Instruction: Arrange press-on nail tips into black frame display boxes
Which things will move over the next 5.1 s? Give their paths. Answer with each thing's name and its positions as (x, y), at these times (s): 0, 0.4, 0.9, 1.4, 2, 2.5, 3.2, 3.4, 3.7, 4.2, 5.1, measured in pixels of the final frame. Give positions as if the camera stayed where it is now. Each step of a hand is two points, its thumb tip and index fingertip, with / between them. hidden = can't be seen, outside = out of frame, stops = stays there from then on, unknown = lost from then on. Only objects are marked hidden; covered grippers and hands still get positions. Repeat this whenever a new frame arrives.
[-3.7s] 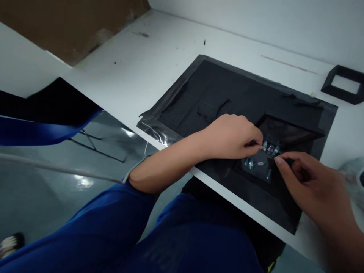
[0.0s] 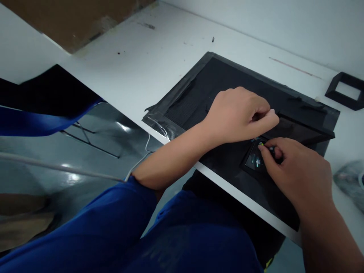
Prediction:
left hand: (269, 110)/(249, 129) (269, 105)/(249, 124) (251, 138)/(252, 136) (260, 145)/(252, 145) (282, 144)/(245, 142) (291, 140)/(244, 141) (285, 146)/(243, 146) (283, 149)/(244, 148) (279, 147)/(247, 149) stops
right hand: (265, 149)/(269, 152) (267, 144)/(271, 156) (294, 156)/(301, 155) (290, 156)/(297, 157) (285, 157)/(286, 152) (276, 177)/(290, 180) (274, 172)/(274, 165) (274, 168)/(272, 163) (274, 166)/(266, 164) (280, 172)/(278, 169) (282, 167)/(279, 156)

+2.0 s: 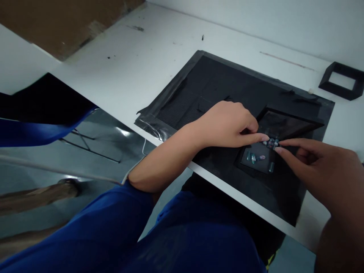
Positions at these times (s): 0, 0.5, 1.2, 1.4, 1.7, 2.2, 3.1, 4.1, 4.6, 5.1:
pink patterned nail tip: (262, 157) (262, 157) (262, 157) (262, 158) (262, 160) (262, 163) stops
left hand: (273, 139)/(237, 140) (281, 135)/(235, 138) (276, 141)/(235, 144) (274, 144)/(237, 146) (270, 142)/(240, 147) (271, 142)/(241, 146) (271, 142)/(241, 146) (273, 144)/(243, 147) (276, 152)/(250, 151) (275, 150)/(254, 152)
right hand: (279, 152)/(281, 148) (270, 173)/(286, 176) (268, 168)/(269, 161) (268, 164)/(267, 159) (269, 162)/(261, 161) (274, 168)/(273, 164) (275, 163)/(273, 152) (270, 166)/(267, 166) (275, 167)/(267, 168) unknown

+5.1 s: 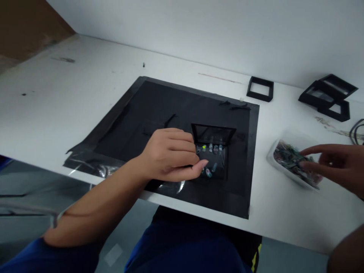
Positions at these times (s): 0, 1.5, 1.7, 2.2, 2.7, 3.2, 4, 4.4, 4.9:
blue-gray nail tip: hidden (314, 142) (321, 142) (248, 194) hidden hidden (219, 166) (215, 168) (215, 168)
left hand: (206, 161)/(192, 166) (208, 160)/(203, 163) (203, 150)/(200, 155) (226, 215)/(229, 183) (226, 214)/(214, 203) (228, 200)/(223, 199) (193, 131)/(189, 112) (201, 129)/(199, 113) (203, 132)/(207, 119)

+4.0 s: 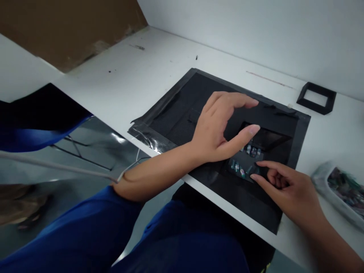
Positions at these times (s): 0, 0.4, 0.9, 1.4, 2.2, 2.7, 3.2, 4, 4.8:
black frame display box with nail tips: (255, 152) (253, 151) (253, 152) (253, 151) (256, 155) (255, 165) (253, 167) (246, 171) (239, 167)
left hand: (260, 129)/(258, 109) (260, 128)/(256, 112) (257, 131)/(261, 119) (256, 134)/(260, 124) (257, 142)/(259, 136) (254, 185)/(249, 174) (247, 187)/(247, 177) (239, 192)/(250, 184) (239, 183)/(240, 172)
right hand: (254, 176)/(257, 167) (256, 180)/(256, 170) (247, 188)/(241, 173) (253, 184)/(251, 170) (255, 176)/(258, 171) (275, 200)/(281, 210) (249, 192)/(252, 192) (244, 190)/(252, 185) (252, 193)/(262, 174)

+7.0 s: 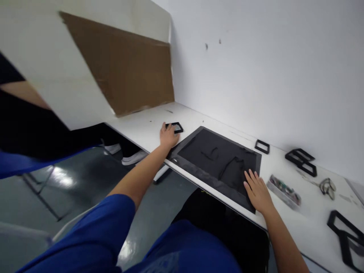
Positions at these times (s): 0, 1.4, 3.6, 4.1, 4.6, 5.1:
empty black frame display box: hidden hidden outside (268, 229) (259, 242) (238, 268)
left hand: (180, 133)/(176, 127) (281, 217)/(275, 208) (273, 216)/(283, 203) (266, 230)/(267, 229) (247, 244)/(260, 241) outside/(256, 241)
right hand: (245, 184)/(245, 172) (241, 183)/(242, 173) outside (287, 251)/(292, 240) (267, 240)/(254, 240) (249, 272)/(236, 270)

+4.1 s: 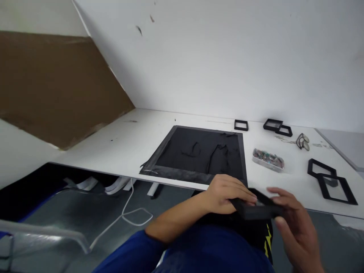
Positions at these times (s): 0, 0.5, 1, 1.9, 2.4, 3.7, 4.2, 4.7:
empty black frame display box: (256, 205) (251, 219) (238, 251) (232, 222) (238, 215) (226, 201) (232, 218) (229, 226)
left hand: (252, 209)/(255, 205) (241, 226)/(252, 218) outside/(250, 218) (229, 256)/(239, 201) (251, 233)/(244, 202) (229, 263)/(229, 163) outside/(242, 185) outside/(245, 199)
right hand: (275, 217)/(277, 206) (257, 214)/(248, 218) (248, 251)/(238, 251) (239, 232)/(229, 236) (231, 241)/(234, 234) (226, 229)/(223, 234) (250, 201)/(247, 224) (239, 225)/(237, 227)

